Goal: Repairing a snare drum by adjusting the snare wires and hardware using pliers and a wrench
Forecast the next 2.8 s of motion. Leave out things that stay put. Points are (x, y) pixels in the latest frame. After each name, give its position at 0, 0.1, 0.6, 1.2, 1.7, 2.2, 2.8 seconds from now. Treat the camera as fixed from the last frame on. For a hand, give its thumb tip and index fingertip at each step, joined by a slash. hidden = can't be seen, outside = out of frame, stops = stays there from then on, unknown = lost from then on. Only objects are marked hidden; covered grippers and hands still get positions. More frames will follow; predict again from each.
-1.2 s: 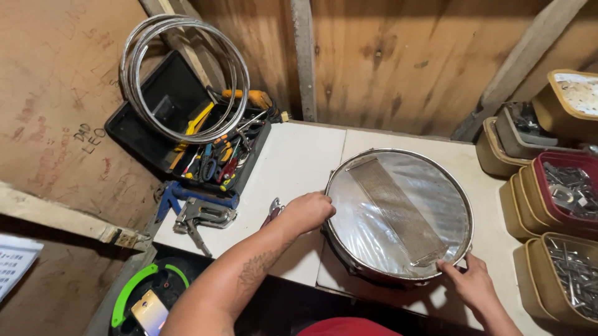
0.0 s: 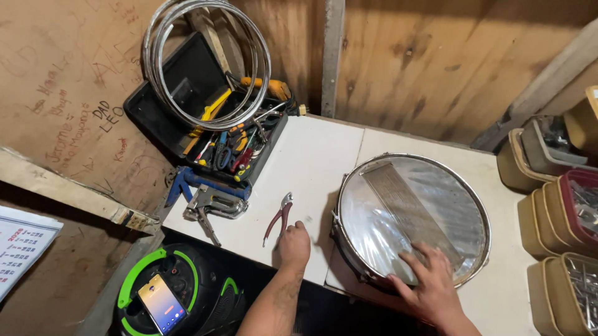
small silver wrench: hidden (306, 228) (318, 241) (308, 230) (321, 218) (332, 229) (339, 228)
left hand: (297, 232)/(298, 231) (297, 234)/(299, 232) (310, 250)/(309, 245) (311, 237)/(306, 234) (319, 226)/(319, 215) (330, 250)/(331, 232) (333, 281)/(335, 265)
right hand: (392, 280)/(401, 256) (386, 277)/(397, 247) (382, 278)/(396, 245) (380, 284)/(395, 246) (380, 285)/(394, 246) (379, 285)/(394, 247) (378, 287)/(388, 249)

